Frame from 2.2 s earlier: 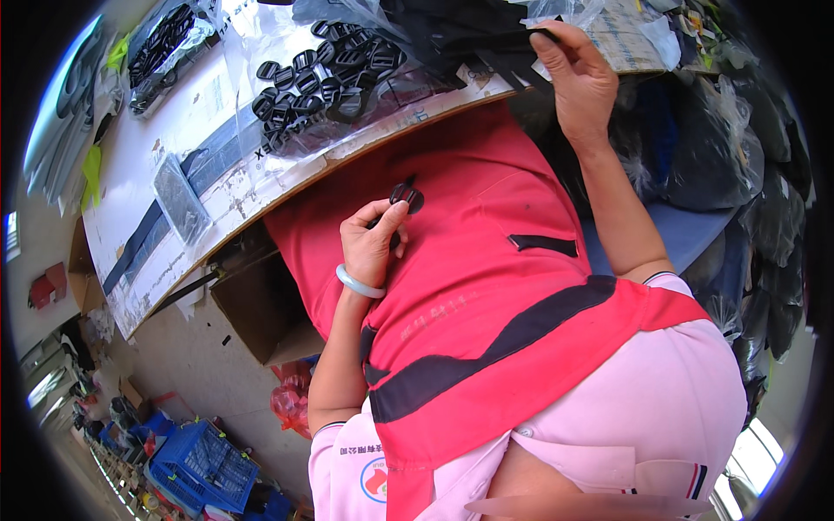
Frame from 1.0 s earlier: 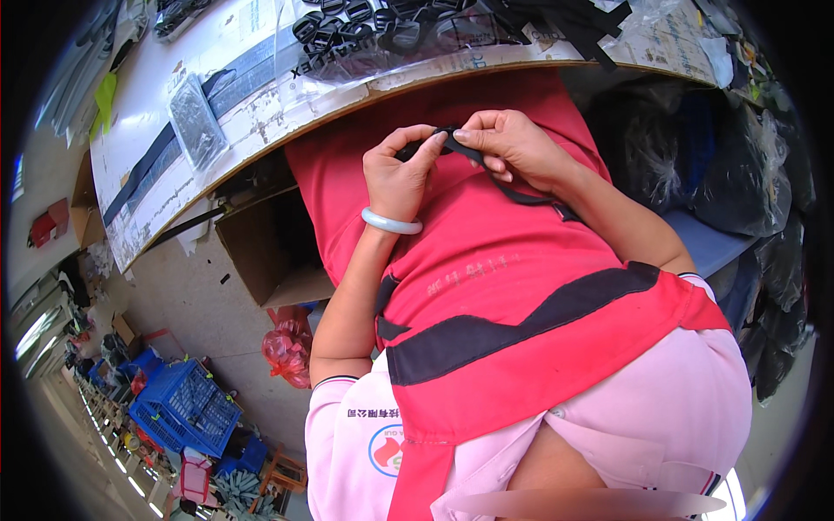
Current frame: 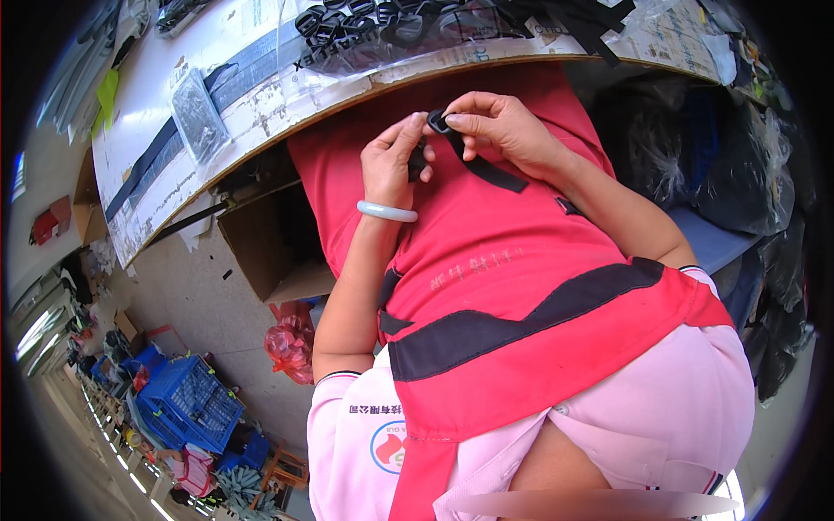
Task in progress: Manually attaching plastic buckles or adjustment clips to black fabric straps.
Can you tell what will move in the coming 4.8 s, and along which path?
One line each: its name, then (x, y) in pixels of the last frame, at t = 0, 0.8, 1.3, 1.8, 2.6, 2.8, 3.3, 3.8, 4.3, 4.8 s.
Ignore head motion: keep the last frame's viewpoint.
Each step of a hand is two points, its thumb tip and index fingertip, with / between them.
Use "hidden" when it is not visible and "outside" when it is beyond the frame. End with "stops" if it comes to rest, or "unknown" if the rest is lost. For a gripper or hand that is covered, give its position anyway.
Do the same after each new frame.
black fabric strap: (477, 164) (456, 144) (455, 145) (463, 120) (446, 146) hidden hidden hidden hidden hidden
black plastic buckle: (437, 121) (439, 121) (455, 143) (466, 149) (448, 150) hidden hidden hidden hidden hidden
black fabric strap: hidden hidden hidden hidden hidden hidden hidden outside (496, 167) (487, 152)
black plastic buckle: hidden hidden hidden hidden hidden (415, 135) (429, 128) stops
left hand: (425, 122)/(432, 121) (437, 129)/(435, 117) (449, 155)/(449, 141) (456, 161)/(459, 152) (429, 138)/(440, 142) (404, 131)/(419, 140) (417, 136)/(424, 139) (423, 137)/(429, 138) (433, 137)/(437, 131) (434, 141)/(429, 130)
right hand: (454, 121)/(444, 120) (452, 124)/(449, 110) (459, 125)/(454, 126) (466, 91)/(468, 84) (443, 135)/(449, 140) (498, 72)/(498, 65) (552, 9)/outside outside (454, 129)/(457, 140) (443, 114)/(445, 130)

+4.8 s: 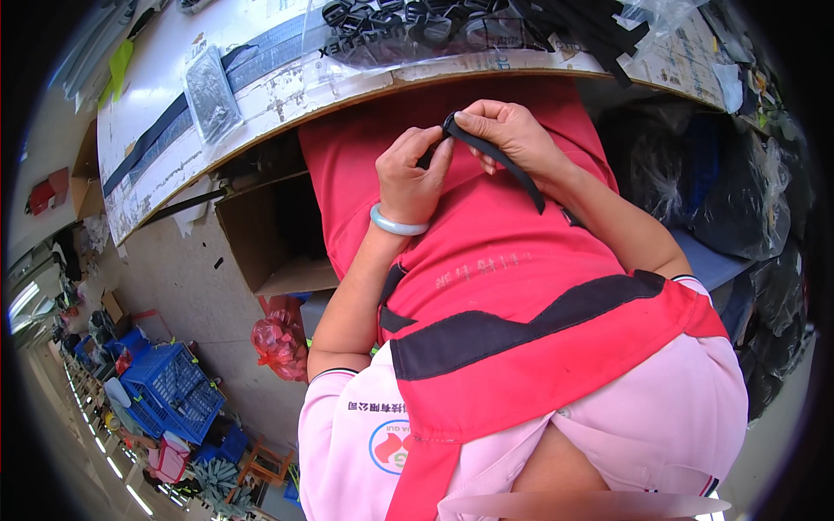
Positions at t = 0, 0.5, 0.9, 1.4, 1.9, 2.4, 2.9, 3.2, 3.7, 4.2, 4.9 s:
black fabric strap: (500, 158) (494, 161) (464, 142) (459, 147) (468, 129) hidden hidden hidden hidden hidden hidden
black plastic buckle: (450, 125) (445, 128) (437, 120) (458, 139) (470, 154) hidden hidden hidden hidden hidden hidden
black fabric strap: hidden hidden hidden hidden hidden hidden (560, 6) (493, 108) (488, 156) (487, 154) (455, 139)
black plastic buckle: hidden hidden hidden hidden hidden (425, 147) (443, 139) (429, 138) (432, 129) (436, 127) (428, 125)
left hand: (448, 143)/(445, 132) (435, 129)/(448, 129) (437, 124)/(442, 119) (454, 147)/(455, 135) (459, 158)/(462, 148) (418, 138)/(422, 129) (443, 141)/(441, 141) (441, 138)/(439, 134) (443, 144)/(445, 147) (438, 141)/(439, 130) (427, 126)/(432, 117)
right hand: (461, 116)/(460, 132) (459, 123)/(452, 124) (464, 125)/(471, 131) (467, 123)/(460, 125) (469, 105)/(473, 98) (436, 119)/(428, 104) outside (483, 84)/(476, 82) (457, 127)/(458, 137) (447, 118)/(440, 115) (454, 126)/(453, 130)

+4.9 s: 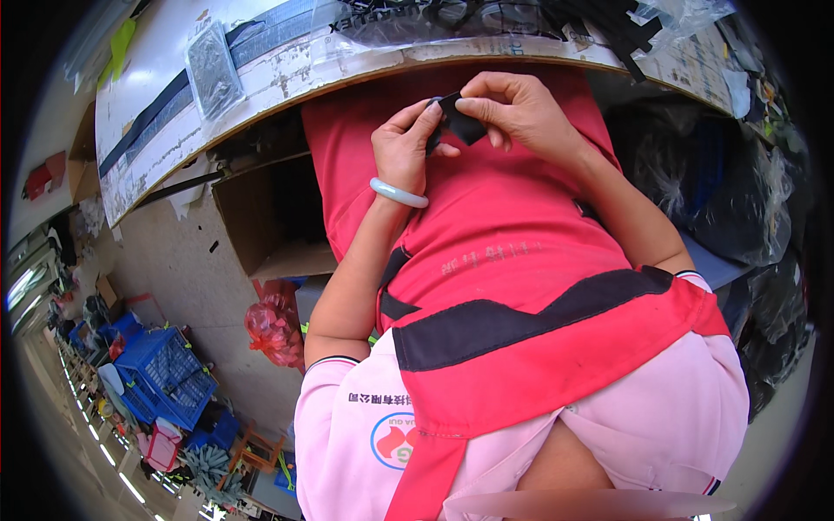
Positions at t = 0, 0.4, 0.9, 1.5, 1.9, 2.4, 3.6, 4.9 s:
black plastic buckle: (438, 107) (448, 111) (453, 115) (464, 132) hidden hidden hidden hidden
black fabric strap: hidden hidden hidden hidden hidden hidden (615, 54) (622, 78)
black plastic buckle: hidden hidden hidden hidden hidden (442, 142) (447, 131) (464, 129)
left hand: (437, 107)/(442, 100) (446, 113)/(448, 102) (450, 125)/(450, 109) (457, 139)/(463, 126) (439, 127)/(434, 110) (444, 129)/(442, 125) (457, 135)/(456, 138) (477, 130)/(475, 129)
right hand: (466, 108)/(465, 112) (466, 117)/(476, 124) (466, 104)/(463, 111) (465, 110)/(462, 114) (373, 136)/(351, 104) (497, 91)/(498, 83) (612, 52)/(612, 42) (612, 81)/(624, 64)

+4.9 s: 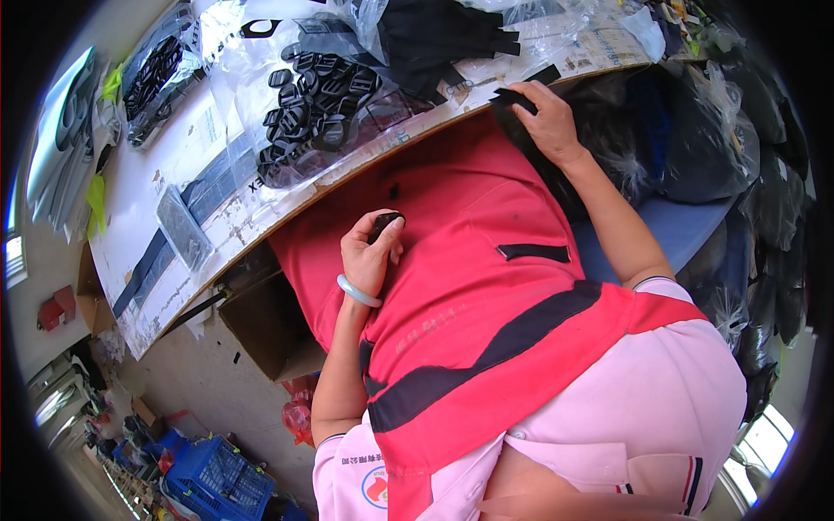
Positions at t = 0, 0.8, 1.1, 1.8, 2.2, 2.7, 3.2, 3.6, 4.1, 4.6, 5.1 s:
black fabric strap: (515, 99) (418, 215) (419, 218) (394, 190) (392, 205) (397, 211) (353, 251) hidden hidden hidden hidden
black plastic buckle: (388, 223) (392, 197) (390, 196) (380, 190) (380, 197) (399, 218) (349, 272) hidden hidden hidden hidden
black fabric strap: (542, 77) (415, 178) (415, 175) (432, 174) (415, 177) (420, 166) (399, 175) (387, 218) (394, 240) (394, 234) (392, 222)
black plastic buckle: hidden hidden hidden hidden hidden hidden hidden (295, 297) (338, 222) (341, 219) (348, 210)
left hand: (398, 220)/(398, 217) (399, 207)/(395, 202) (397, 209)/(396, 207) (375, 198)/(383, 188) (380, 207)/(380, 194) (390, 224)/(392, 214) (329, 277)/(334, 266) (293, 301)/(285, 283) (341, 240)/(350, 232) (350, 235)/(352, 223) (358, 230)/(351, 218)
right hand: (507, 106)/(511, 84) (405, 199)/(414, 207) (401, 189)/(406, 196) (398, 198)/(400, 189) (394, 195)/(404, 199) (395, 185)/(400, 183) (383, 194)/(388, 195) (380, 216)/(386, 224) (357, 227)/(369, 239) (358, 215)/(371, 228) (356, 196)/(353, 203)

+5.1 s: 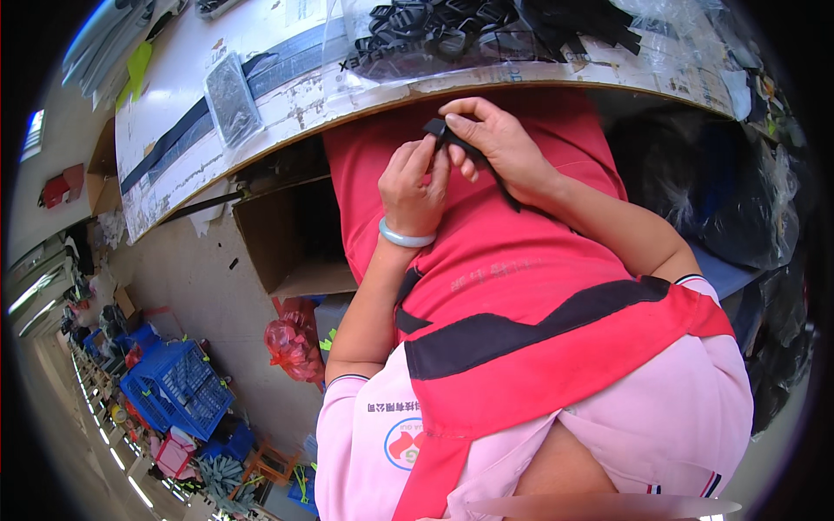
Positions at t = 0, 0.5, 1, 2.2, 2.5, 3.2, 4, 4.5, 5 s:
black fabric strap: (477, 156) (455, 149) (454, 147) (374, 180) (380, 175) (365, 178) (372, 190) (379, 192) (380, 199)
black plastic buckle: (435, 129) (439, 133) (445, 131) (383, 209) (385, 205) (375, 206) (382, 212) (387, 214) (387, 217)
left hand: (436, 154)/(434, 138) (429, 139)/(437, 129) (443, 142)/(440, 127) (381, 215)/(375, 202) (382, 213)/(378, 200) (374, 214)/(370, 202) (380, 220)/(376, 207) (383, 220)/(380, 209) (384, 223)/(381, 211)
right hand: (453, 117)/(442, 124) (455, 137)/(453, 134) (460, 136)/(465, 145) (385, 173)/(378, 181) (382, 154)/(381, 160) (366, 158)/(372, 152) (371, 177)/(374, 174) (373, 173)/(372, 175) (377, 186)/(369, 178)

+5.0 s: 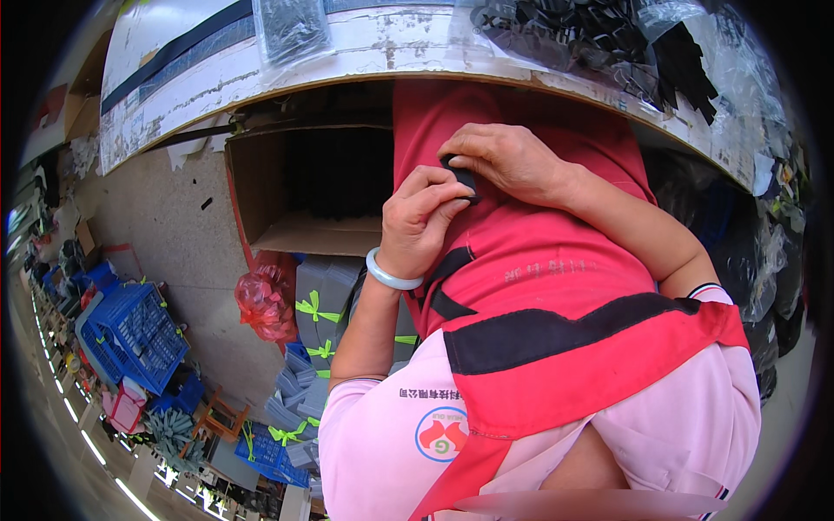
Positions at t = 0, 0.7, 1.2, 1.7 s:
black fabric strap: (461, 175) (466, 178) (456, 176) (390, 189)
black plastic buckle: (469, 198) (470, 203) (458, 209) (379, 204)
left hand: (461, 203)/(467, 191) (453, 190)/(458, 179) (459, 161)/(474, 164) (394, 198)/(391, 191)
right hand: (459, 158)/(448, 145) (464, 155)/(460, 151) (465, 151)/(452, 142) (463, 140)/(459, 138)

